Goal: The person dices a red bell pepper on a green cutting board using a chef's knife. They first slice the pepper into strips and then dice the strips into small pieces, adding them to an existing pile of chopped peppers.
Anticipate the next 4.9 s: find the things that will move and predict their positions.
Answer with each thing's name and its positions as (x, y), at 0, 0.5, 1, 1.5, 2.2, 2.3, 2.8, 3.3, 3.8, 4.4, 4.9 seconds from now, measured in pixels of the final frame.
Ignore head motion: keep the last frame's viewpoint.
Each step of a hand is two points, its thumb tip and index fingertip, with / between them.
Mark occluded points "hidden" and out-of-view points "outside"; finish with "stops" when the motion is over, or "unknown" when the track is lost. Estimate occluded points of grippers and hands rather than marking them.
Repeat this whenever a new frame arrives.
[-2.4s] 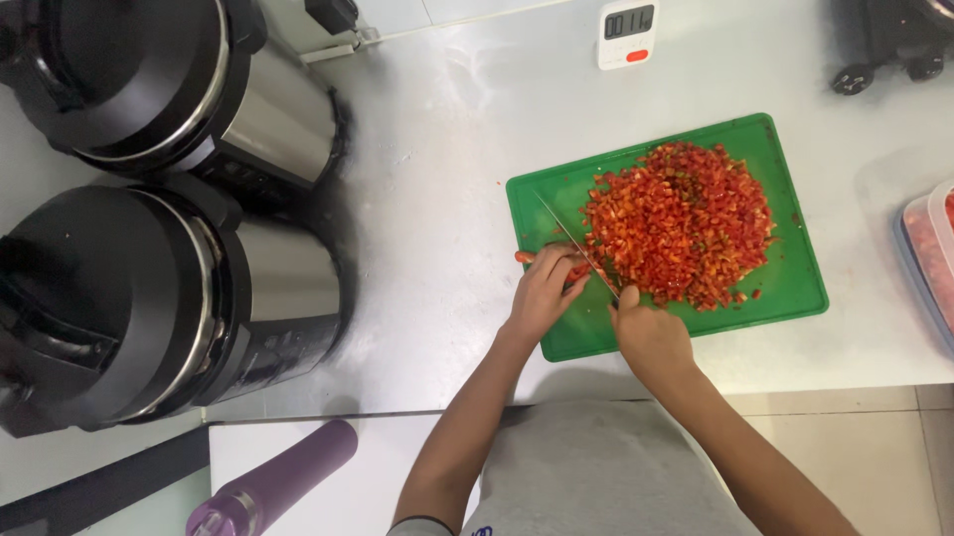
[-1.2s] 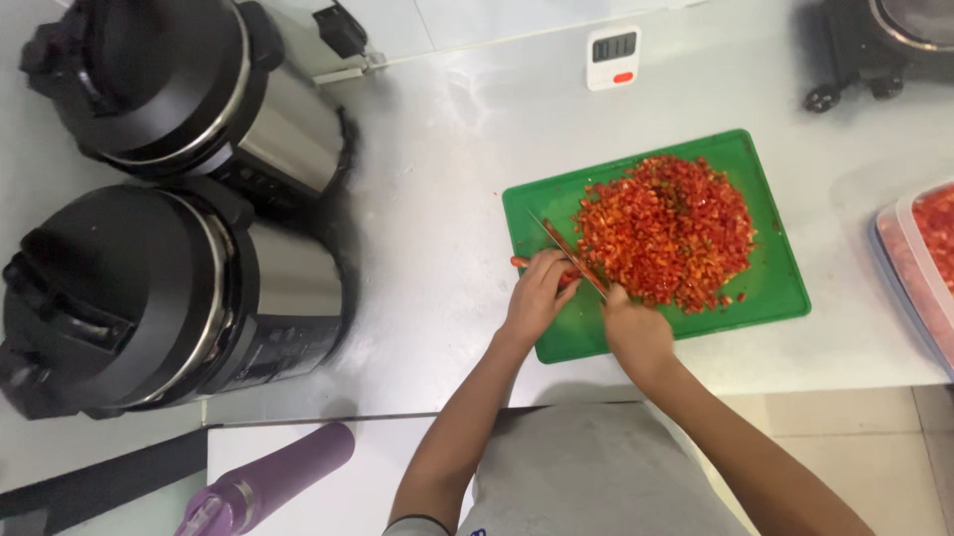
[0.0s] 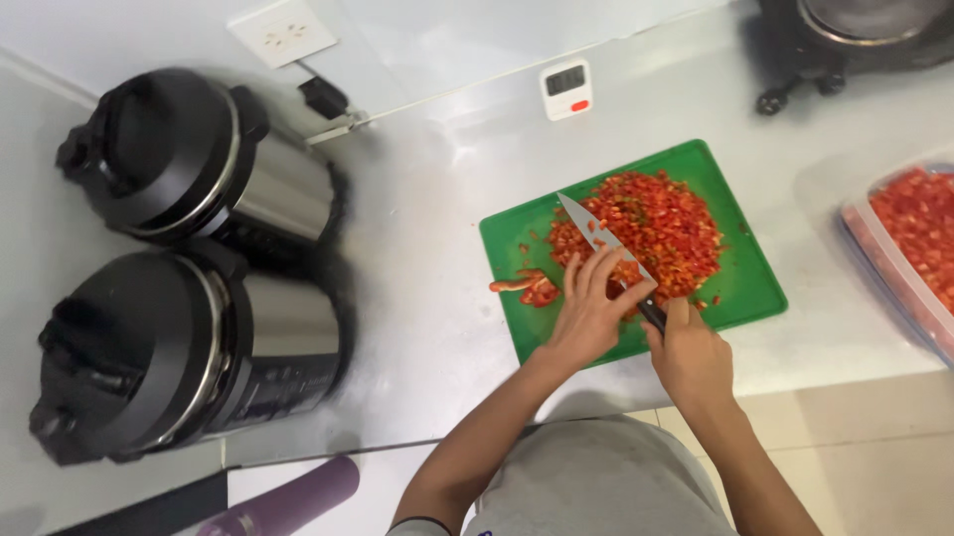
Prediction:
black-handled chef's knife: (622, 268) (732, 324) (723, 299) (756, 281) (667, 265) (643, 279) (604, 306) (586, 305) (564, 277) (580, 309) (576, 305)
left hand: (614, 309)/(650, 284) (617, 283)/(657, 251) (665, 298)/(707, 263) (612, 252)/(619, 235) (510, 279)/(504, 266) (517, 283)/(507, 267) (546, 304)/(539, 284) stops
right hand: (646, 328)/(671, 315) (761, 376)/(786, 362) (762, 351)/(784, 337) (805, 342)/(824, 324) (708, 324)/(711, 318) (681, 332)/(679, 331) (624, 353)/(635, 362) (612, 357)/(635, 357) (587, 331)/(613, 337) (601, 357)/(628, 365) (586, 342)/(614, 346)

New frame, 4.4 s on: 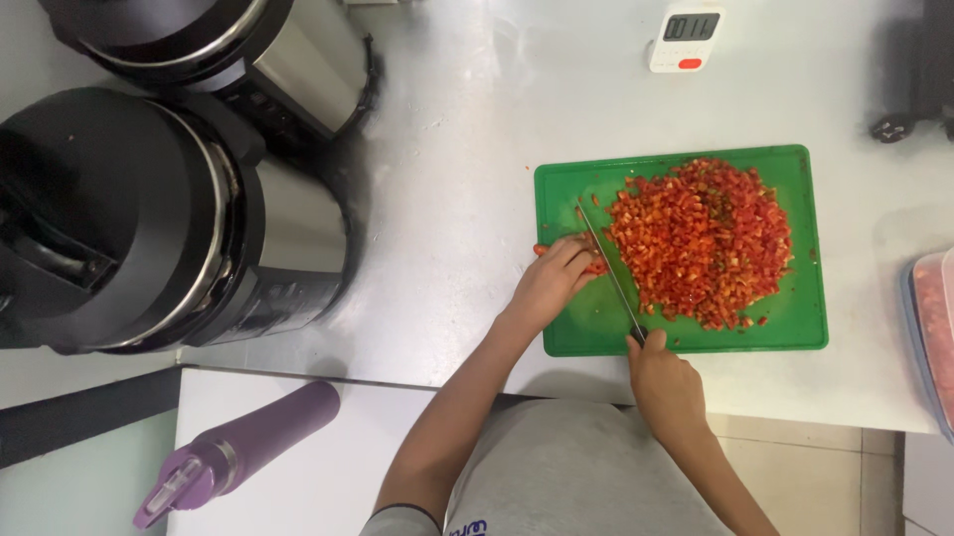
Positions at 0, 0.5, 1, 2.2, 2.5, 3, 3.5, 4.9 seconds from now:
black-handled chef's knife: (619, 292) (614, 287) (627, 302) (639, 319) (630, 288) (628, 299) (647, 295) (609, 269)
left hand: (593, 280)/(594, 260) (592, 281)/(596, 260) (593, 282)/(592, 259) (618, 305)/(619, 300) (617, 311)/(622, 299) (614, 306)/(618, 298) (617, 299)/(622, 282) (591, 278)/(595, 266)
right hand: (629, 345)/(654, 360) (615, 326)/(642, 336) (634, 352)/(660, 363) (649, 379)/(673, 389) (636, 342)/(661, 355) (635, 354)/(661, 365) (650, 347)/(674, 359) (625, 323)/(649, 327)

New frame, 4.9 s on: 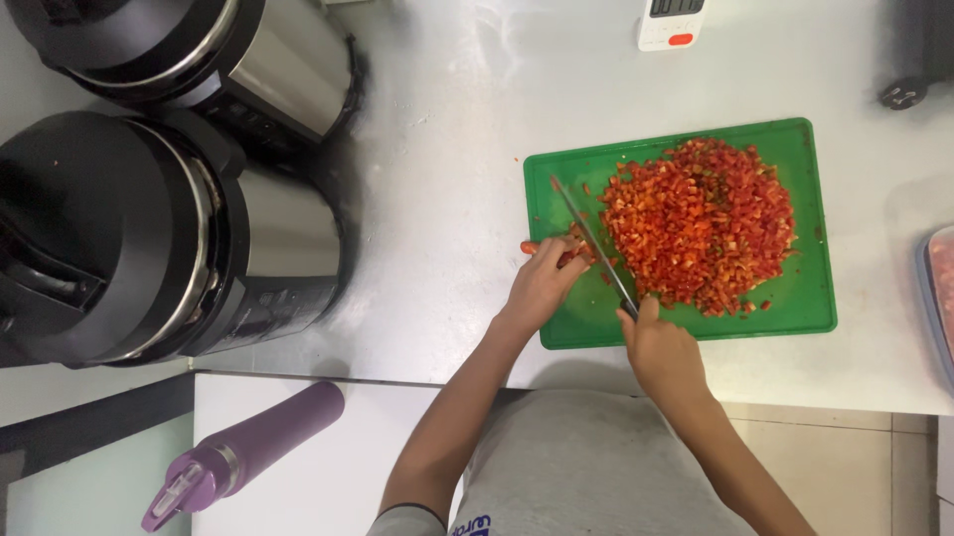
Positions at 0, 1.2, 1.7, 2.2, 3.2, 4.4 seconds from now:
black-handled chef's knife: (602, 261) (622, 255) (622, 261) (613, 261) (630, 268) (585, 254)
left hand: (584, 270)/(587, 259) (593, 272)/(585, 251) (588, 255)/(590, 248) (588, 252)/(593, 248) (582, 243)/(580, 240) (580, 275)/(584, 257)
right hand: (620, 315)/(646, 318) (628, 306)/(653, 312) (632, 315)/(657, 318) (619, 309)/(645, 317) (639, 320)/(664, 321) (598, 299)/(625, 307)

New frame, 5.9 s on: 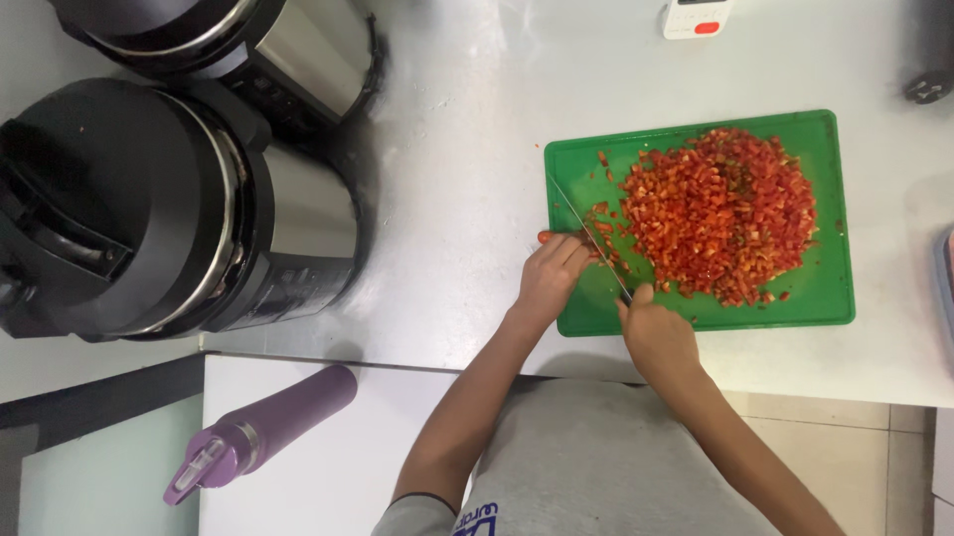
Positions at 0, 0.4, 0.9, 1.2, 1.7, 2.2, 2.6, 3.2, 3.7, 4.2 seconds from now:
black-handled chef's knife: (599, 252) (594, 238) (592, 258) (589, 235) (629, 242) (629, 246) (625, 251) (607, 244) (612, 256) (623, 238)
left hand: (593, 260)/(589, 252) (586, 262)/(589, 250) (583, 268)/(587, 256) (582, 271)/(584, 258) (596, 263)/(594, 248) (602, 254)/(601, 232) (604, 248)/(602, 239) (588, 251)/(599, 246) (597, 248)/(596, 247) (605, 247)/(605, 245)
right hand: (614, 305)/(643, 310) (609, 290)/(637, 294) (603, 301)/(629, 307) (599, 281)/(623, 286) (638, 294)/(663, 299) (639, 300)/(663, 304) (638, 303)/(664, 308) (617, 294)/(643, 303) (622, 313)/(649, 318) (629, 289)/(656, 295)

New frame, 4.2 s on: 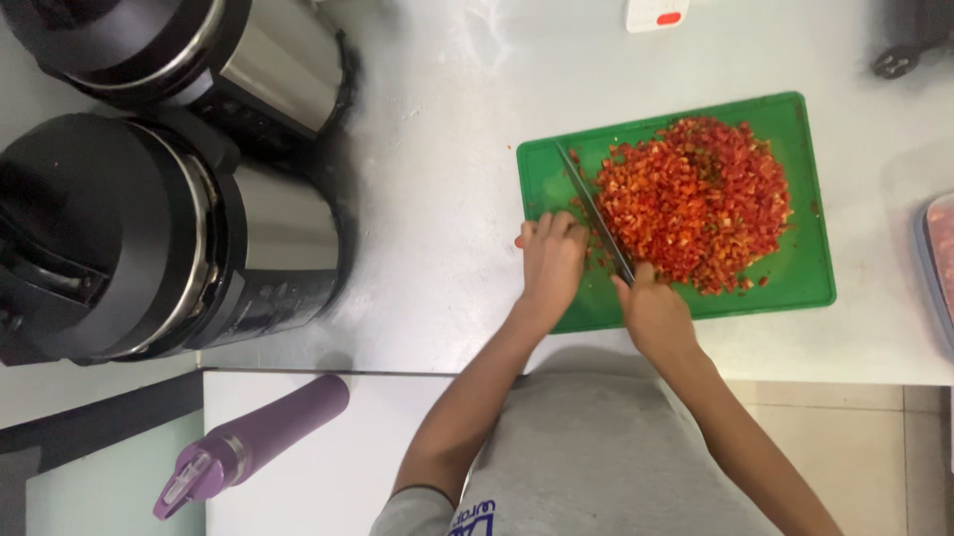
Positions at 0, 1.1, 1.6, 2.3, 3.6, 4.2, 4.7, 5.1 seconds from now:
black-handled chef's knife: (604, 231) (609, 240) (612, 256) (641, 244) (603, 255) (586, 217) (580, 228) (607, 252)
red bell pepper strips: (555, 235) (556, 239) (559, 242) (559, 247) (574, 243) stops
left hand: (585, 241)/(585, 239) (603, 254)/(603, 250) (599, 254)/(600, 253) (569, 261)/(558, 230) (576, 255)/(582, 237) stops
right hand: (614, 281)/(641, 286) (622, 289)/(650, 294) (626, 308)/(654, 315) (654, 298)/(681, 303) (623, 308)/(650, 311) (602, 268)/(630, 270) (599, 275)/(626, 279) (627, 308)/(656, 311)

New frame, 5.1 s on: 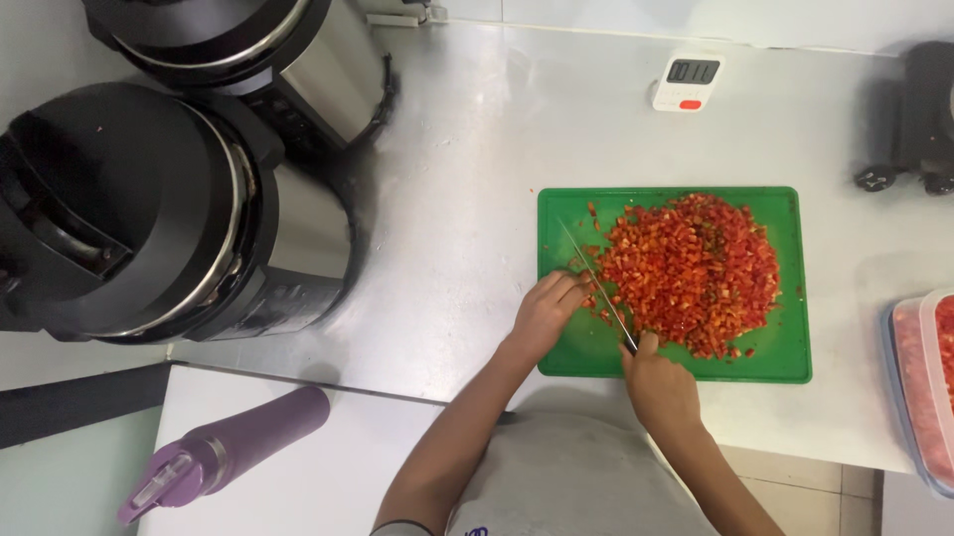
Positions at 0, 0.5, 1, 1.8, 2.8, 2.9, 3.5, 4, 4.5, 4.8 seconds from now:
black-handled chef's knife: (607, 299) (588, 284) (586, 261) (593, 261) (591, 273) (586, 267) (596, 281) (594, 265) (599, 289) (584, 270)
right hand: (620, 356)/(648, 363) (601, 332)/(628, 338) (600, 305)/(627, 311) (604, 312)/(630, 317) (601, 318)/(626, 325) (597, 317)/(623, 325) (607, 330)/(635, 337) (603, 303)/(630, 310) (611, 333)/(639, 338) (600, 322)/(629, 328)

